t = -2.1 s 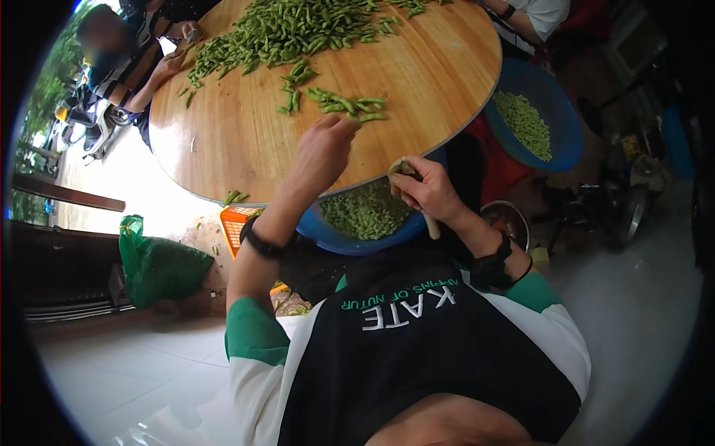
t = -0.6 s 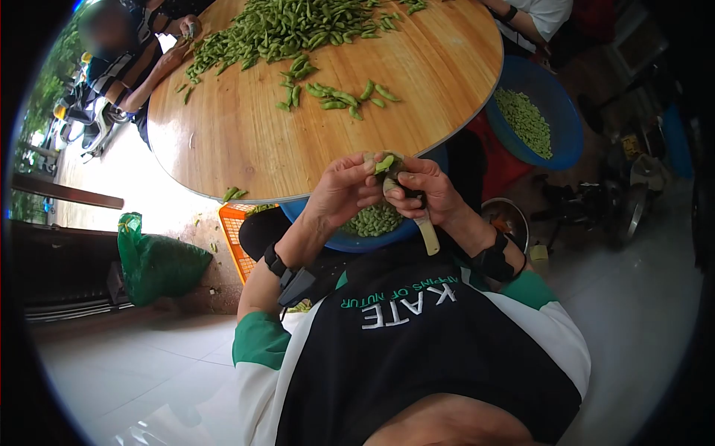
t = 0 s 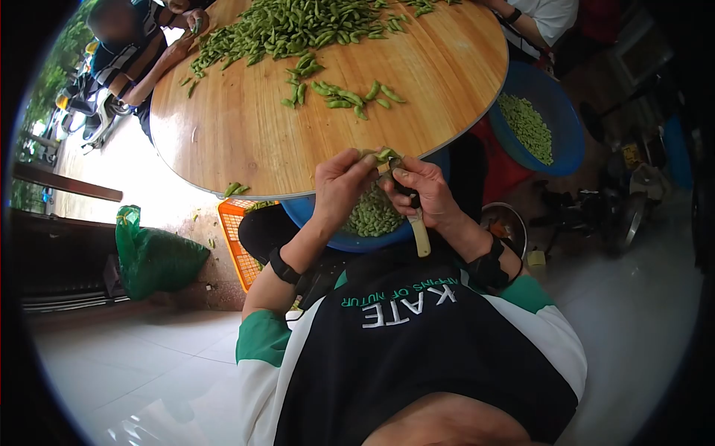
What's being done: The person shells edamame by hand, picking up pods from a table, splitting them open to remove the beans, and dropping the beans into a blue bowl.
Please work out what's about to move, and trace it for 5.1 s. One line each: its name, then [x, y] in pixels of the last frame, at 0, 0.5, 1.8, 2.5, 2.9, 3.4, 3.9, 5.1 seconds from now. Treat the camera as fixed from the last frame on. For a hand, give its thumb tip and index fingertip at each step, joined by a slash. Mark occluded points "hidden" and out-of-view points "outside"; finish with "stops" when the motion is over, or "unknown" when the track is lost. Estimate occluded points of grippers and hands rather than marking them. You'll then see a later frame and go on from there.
green edamame pod: [384, 156] [383, 173] hidden hidden hidden hidden hidden hidden
green edamame pod: hidden hidden [375, 138] [380, 161] [385, 162] [385, 158] [383, 169] hidden
left hand: [371, 160]/[377, 160] [376, 191]/[372, 187] [371, 148]/[368, 142] [372, 172]/[371, 162] [376, 173]/[372, 166] [372, 167]/[370, 168] [379, 184]/[376, 188] [322, 217]/[326, 206]
right hand: [402, 170]/[386, 164] [387, 181]/[387, 159] [406, 163]/[392, 149] [395, 177]/[375, 165] [403, 171]/[384, 164] [399, 175]/[384, 171] [390, 175]/[391, 156] [391, 197]/[391, 190]

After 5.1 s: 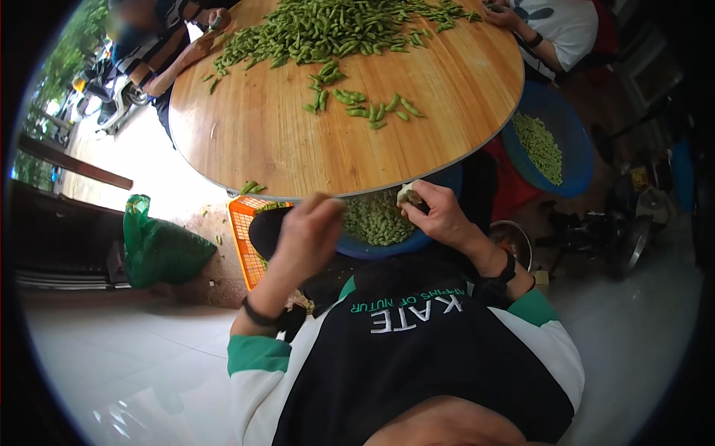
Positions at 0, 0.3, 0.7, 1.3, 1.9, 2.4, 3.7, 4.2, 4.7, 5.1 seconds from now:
small knife with cream handle: hidden hidden [451, 226] [437, 233] [436, 236] [436, 238] [444, 244] hidden hidden hidden
green edamame pod: [411, 108] [411, 108] [419, 108] [410, 156] [409, 161] [408, 165] [410, 173] [404, 185] [403, 195] [407, 197]
left hand: [338, 221]/[343, 211] [368, 140]/[382, 129] [412, 117]/[413, 109] [402, 167]/[401, 163] [403, 171]/[402, 163] [401, 175]/[399, 168] [396, 181]/[395, 188] [402, 199]/[400, 201] [404, 210]/[406, 210] [402, 208]/[408, 194]
right hand: [405, 207]/[406, 200] [400, 206]/[402, 198] [444, 172]/[436, 153] [423, 178]/[407, 164] [421, 183]/[404, 170] [418, 186]/[406, 179] [422, 188]/[410, 185] [409, 199]/[409, 170] [414, 194]/[414, 178] [414, 187]/[416, 178]

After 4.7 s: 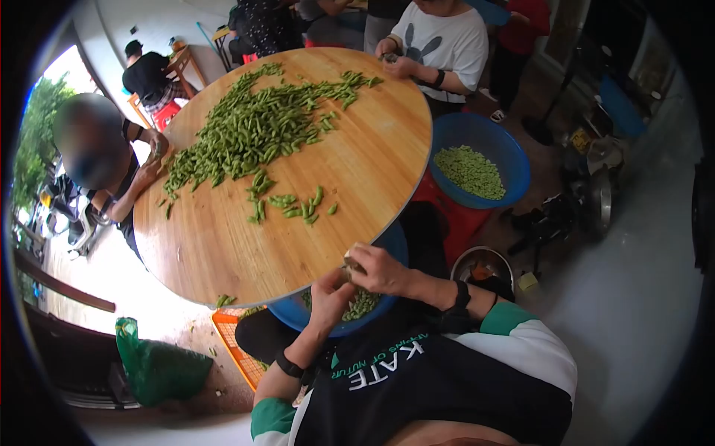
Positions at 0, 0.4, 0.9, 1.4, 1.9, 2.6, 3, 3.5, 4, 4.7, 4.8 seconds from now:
small knife with cream handle: hidden hidden [392, 290] [398, 288] [393, 289] [384, 294] [386, 291] [388, 289] [381, 286] [378, 297] [381, 296]
short green edamame pod: [333, 209] [333, 209] [333, 209] [343, 224] [355, 240] [346, 254] [339, 265] hidden hidden hidden hidden
green edamame pod: hidden hidden hidden hidden hidden hidden hidden hidden [316, 231] [337, 250] [338, 251]
left hand: [353, 285]/[355, 284] [354, 282]/[356, 269] [283, 320]/[282, 314] [322, 215]/[335, 205] [350, 244]/[351, 250] [334, 256]/[339, 256] [326, 271]/[325, 273] [303, 206]/[298, 203] [324, 234]/[323, 235] [327, 253]/[329, 249] [325, 255]/[332, 251]
right hand: [356, 269]/[350, 257] [354, 263]/[353, 256] [354, 275]/[351, 271] [368, 262]/[361, 256] [367, 253]/[352, 242] [355, 267]/[341, 259] [353, 270]/[345, 253] [357, 256]/[346, 251] [355, 241]/[342, 237] [351, 256]/[337, 253] [353, 256]/[337, 253]

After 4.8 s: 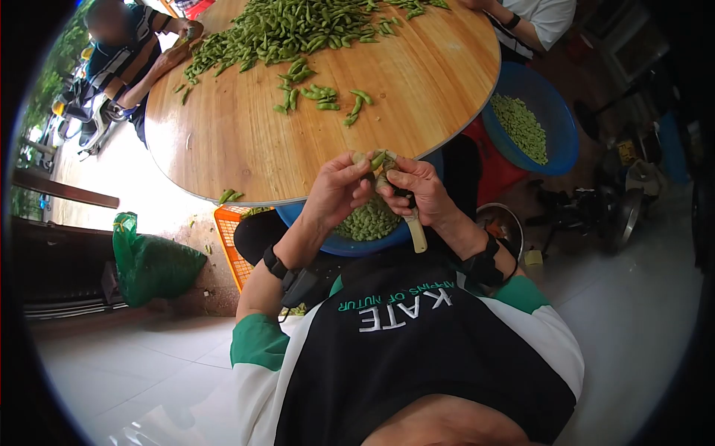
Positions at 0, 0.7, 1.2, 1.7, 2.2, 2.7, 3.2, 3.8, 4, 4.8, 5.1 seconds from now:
small knife with cream handle: [414, 226] [424, 238] [419, 231] [424, 232] [430, 234] [432, 230] [409, 228] [413, 231] [409, 229] [426, 213] [430, 216]
green edamame pod: [379, 161] [382, 173] [377, 171] [376, 176] hidden hidden hidden hidden hidden hidden hidden
green edamame pod: [351, 119] [351, 119] [351, 119] [351, 119] [351, 119] [361, 140] [373, 163] [376, 170] [372, 168] hidden hidden
left hand: [362, 161]/[371, 159] [376, 186]/[368, 178] [370, 164]/[372, 175] [373, 185]/[381, 176] [284, 216]/[279, 213] [352, 118]/[341, 118] [366, 165]/[365, 163] [369, 170]/[372, 166] [368, 169]/[371, 163] [330, 194]/[328, 190] [289, 197]/[289, 193]
right hand: [395, 171]/[377, 162] [398, 181]/[380, 174] [391, 181]/[377, 178] [390, 189]/[377, 165] [396, 188]/[385, 169] [405, 180]/[392, 171] [385, 174]/[369, 165] [387, 186]/[373, 168] [383, 182]/[371, 163] [403, 175]/[395, 154] [406, 174]/[397, 160]

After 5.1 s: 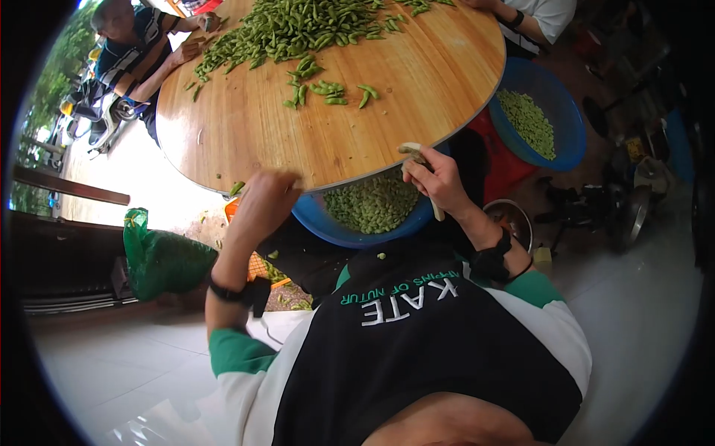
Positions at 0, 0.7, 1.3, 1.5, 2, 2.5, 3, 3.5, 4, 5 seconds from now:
small knife with cream handle: [436, 206] [419, 201] [408, 205] [412, 199] [425, 204] [419, 199] [395, 158] [448, 179] [444, 180] [435, 181]
green edamame pod: [364, 99] [370, 124] [358, 144] [365, 144] [371, 141] [377, 128] [371, 150] [379, 152] hidden hidden
green edamame pod: [370, 89] [370, 89] [370, 89] [370, 89] [370, 89] [370, 89] [370, 89] [370, 89] [370, 89] [390, 105]
left hand: [297, 188]/[298, 184] [366, 135]/[363, 130] [357, 153]/[355, 153] [357, 150]/[359, 149] [367, 150]/[365, 142] [364, 133]/[364, 126] [370, 158]/[367, 160] [365, 158]/[371, 155] [372, 169]/[370, 169] [382, 109]/[383, 113]
right hand: [412, 165]/[403, 152] [395, 138]/[381, 132] [373, 154]/[358, 152] [380, 153]/[362, 145] [387, 148]/[370, 145] [386, 141]/[377, 144] [379, 160]/[379, 150] [384, 168]/[393, 151] [396, 165]/[398, 150] [417, 130]/[407, 116]

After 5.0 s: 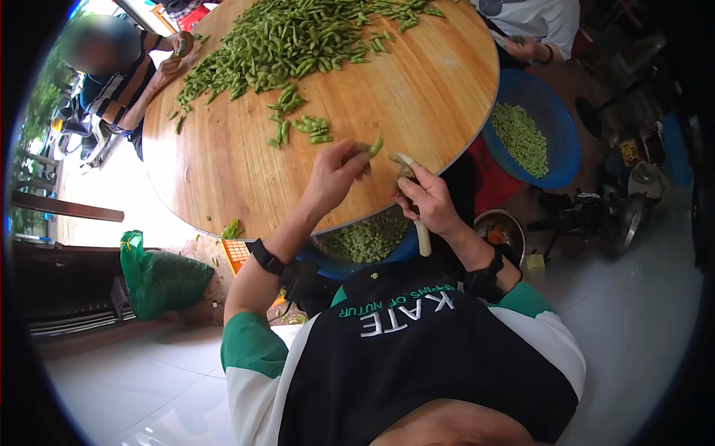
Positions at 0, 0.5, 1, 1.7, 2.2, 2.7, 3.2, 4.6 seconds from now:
small knife with cream handle: [421, 232] [398, 259] [392, 281] hidden hidden hidden hidden [395, 281]
green edamame pod: [375, 147] [358, 187] [353, 204] [356, 209] [359, 231] [326, 246] hidden hidden
left hand: [366, 157]/[368, 159] [350, 200]/[354, 201] [339, 216]/[342, 215] [347, 229]/[344, 229] [351, 252]/[345, 251] [314, 267]/[315, 255] [256, 199]/[262, 188] [343, 217]/[351, 217]
right hand: [403, 180]/[393, 162] [371, 211]/[352, 197] [363, 225]/[346, 218] [361, 224]/[365, 202] [358, 245]/[353, 227] [344, 259]/[340, 248] [367, 247]/[356, 235] [370, 234]/[350, 212]

